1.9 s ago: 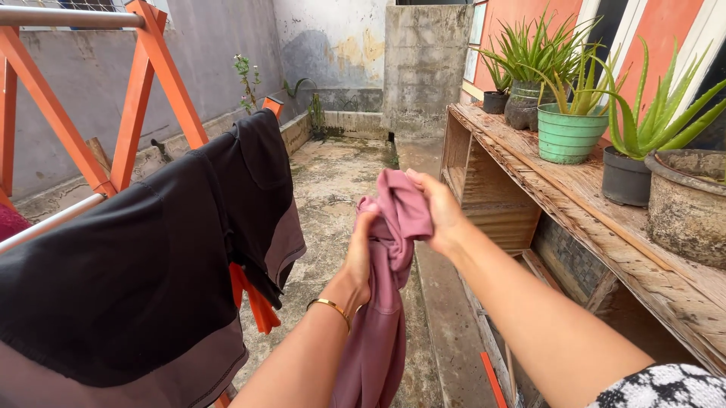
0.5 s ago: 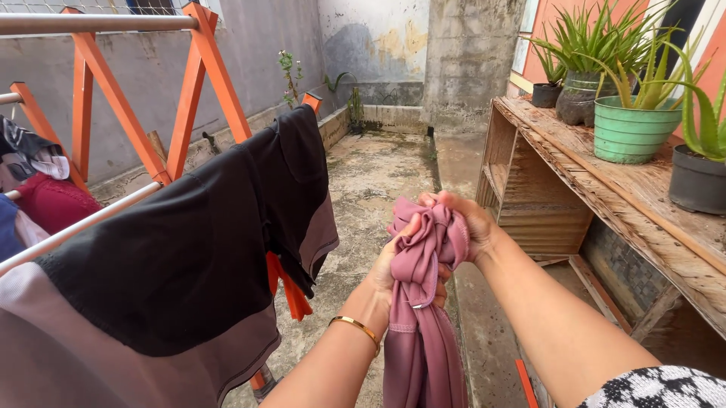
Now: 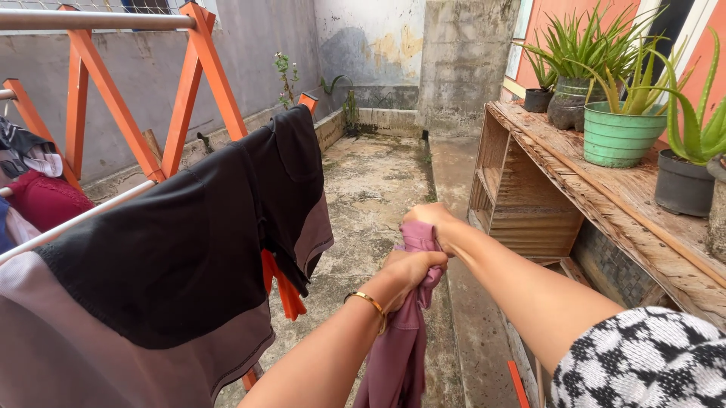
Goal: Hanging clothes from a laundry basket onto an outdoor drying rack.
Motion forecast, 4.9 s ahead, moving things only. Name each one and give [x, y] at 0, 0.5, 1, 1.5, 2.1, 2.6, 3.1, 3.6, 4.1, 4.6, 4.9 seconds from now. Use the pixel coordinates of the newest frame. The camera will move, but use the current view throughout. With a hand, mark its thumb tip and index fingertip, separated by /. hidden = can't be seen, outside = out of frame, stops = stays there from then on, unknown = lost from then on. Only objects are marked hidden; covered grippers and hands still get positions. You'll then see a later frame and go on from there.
pink long-sleeved shirt: [406, 312] [389, 278] [392, 285] [386, 309] [214, 382] outside outside outside outside outside outside
left hand: [447, 261]/[439, 266] [411, 227]/[415, 239] [350, 210]/[377, 216] [364, 213]/[373, 229] outside outside outside outside outside outside outside
right hand: [401, 219]/[407, 226] [414, 177]/[399, 199] [404, 247]/[401, 264] [369, 246]/[356, 210] [201, 212]/[188, 210] outside outside [94, 285]/[86, 317] outside outside outside

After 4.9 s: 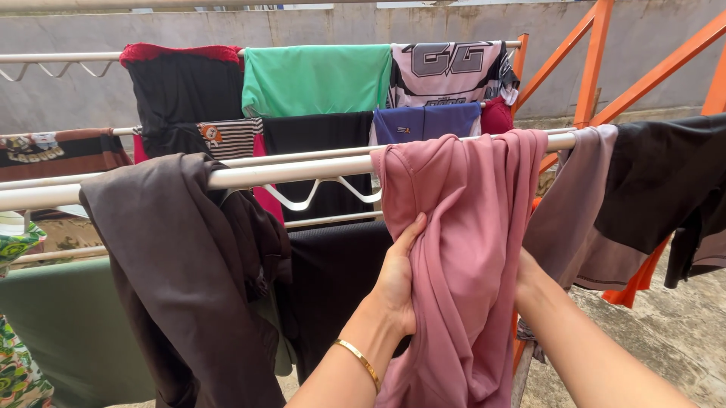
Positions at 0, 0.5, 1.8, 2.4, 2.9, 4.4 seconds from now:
pink long-sleeved shirt: [463, 261] [468, 265] outside stops
dark brown trousers: [181, 278] [181, 278] [181, 278] [217, 279] [149, 248] [26, 246]
left hand: [420, 212]/[461, 227] [421, 226]/[387, 237] [197, 146]/[186, 174] [170, 203]/[133, 182] [87, 150]/[35, 118] outside
right hand: [483, 220]/[455, 223] [498, 234]/[495, 242] [520, 117]/[573, 98] [255, 169]/[245, 126] [90, 92]/[73, 87] outside

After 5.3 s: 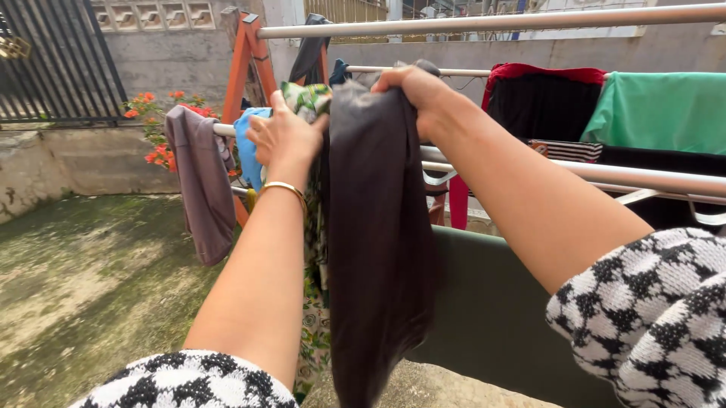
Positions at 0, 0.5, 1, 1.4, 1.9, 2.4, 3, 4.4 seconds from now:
dark brown trousers: [380, 232] [424, 228] [522, 238] [535, 252] [514, 234] [512, 262] [527, 284] [550, 260]
green and white floral garment: [311, 215] [330, 225] [343, 191] stops
left hand: [327, 116]/[273, 92] [358, 145]/[337, 111] [446, 81]/[498, 119] [507, 120]/[521, 133] [451, 63]/[416, 39] [445, 191]/[391, 178] [443, 143]/[448, 154] [509, 155]/[456, 114]
right hand: [376, 87]/[373, 89] [421, 86]/[418, 83] [543, 140]/[525, 142] [658, 139]/[636, 129] [663, 35]/[646, 34] [611, 161]/[668, 177] [705, 169]/outside outside

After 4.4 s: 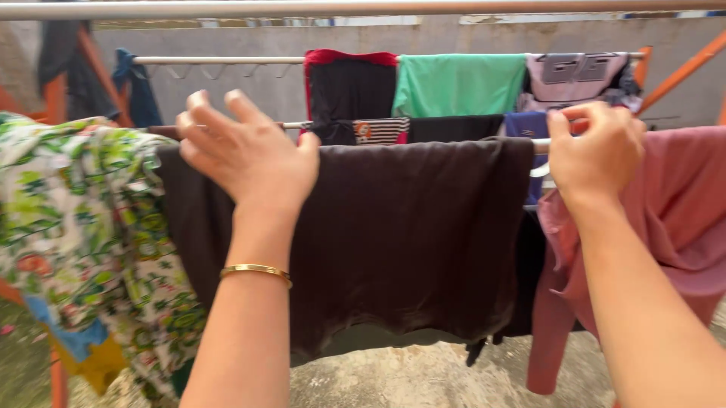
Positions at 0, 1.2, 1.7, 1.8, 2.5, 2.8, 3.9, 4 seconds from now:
pink long-sleeved shirt: [652, 215] [618, 218] [650, 220] [649, 221] [620, 235] [658, 214] [591, 231] [591, 231]
left hand: [302, 136]/[226, 99] [541, 91]/[537, 96] [559, 129]/[543, 139] [560, 128]/[536, 142] [532, 129]/[504, 150] [528, 127]/[505, 147] [284, 214]/[266, 215] [241, 222]/[222, 222]
right hand: [542, 126]/[561, 127] outside outside outside outside [669, 105]/[679, 102] [464, 134]/[466, 129] [435, 144]/[440, 144]

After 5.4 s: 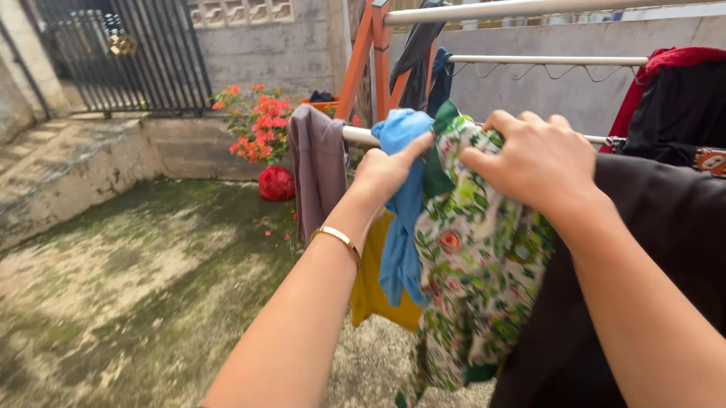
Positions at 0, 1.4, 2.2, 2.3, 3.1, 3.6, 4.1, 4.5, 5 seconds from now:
green and white floral garment: [476, 249] [528, 181] [442, 257] [436, 268] [350, 148] [371, 173] [343, 186] stops
light blue top: [403, 198] [351, 237] [374, 294] [365, 302] [281, 276] [299, 299] [413, 377] [436, 356] [453, 362]
left hand: [420, 136]/[385, 148] [356, 187]/[388, 200] [429, 228]/[436, 248] [416, 243]/[432, 250] [306, 208]/[337, 209] [333, 250]/[357, 254] [411, 266]/[446, 302] [445, 292]/[454, 291] [416, 263]/[437, 267]
right hand: [465, 155]/[491, 126] [554, 132]/[570, 119] [510, 185]/[467, 195] [460, 205]/[440, 223] [385, 18]/[375, 20] [378, 87]/[400, 111] [443, 348]/[455, 334] [553, 294]/[527, 297] [584, 303]/[598, 280]

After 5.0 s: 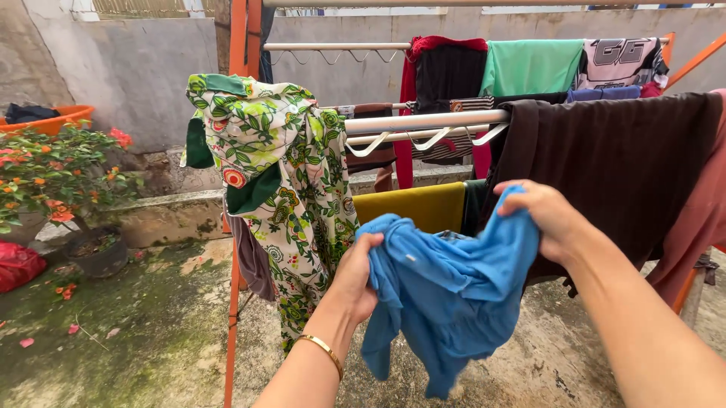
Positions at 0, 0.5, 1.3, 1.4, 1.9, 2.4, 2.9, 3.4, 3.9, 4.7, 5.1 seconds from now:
light blue top: [448, 295] [449, 304] [447, 315] [447, 327] [440, 308] [457, 276] [491, 315] [451, 308] [447, 312] [454, 252] [443, 225]
left hand: [381, 238]/[393, 234] [389, 234]/[398, 247] [423, 274]/[403, 296] [415, 279]/[392, 292] [464, 256]/[410, 201] [431, 267]/[416, 255] [452, 220]/[429, 229] [459, 269]/[469, 276] [485, 273]/[476, 279] [466, 222]/[460, 224] [458, 204]/[423, 200]
right hand: [502, 206]/[493, 190] [494, 251]/[487, 246] [479, 226]/[477, 236] [463, 266]/[469, 265] [434, 246]/[423, 233] [519, 247]/[558, 224] [484, 280]/[457, 249] [444, 217]/[429, 207] [436, 220]/[438, 218] [485, 214]/[437, 238] [504, 235]/[446, 224]

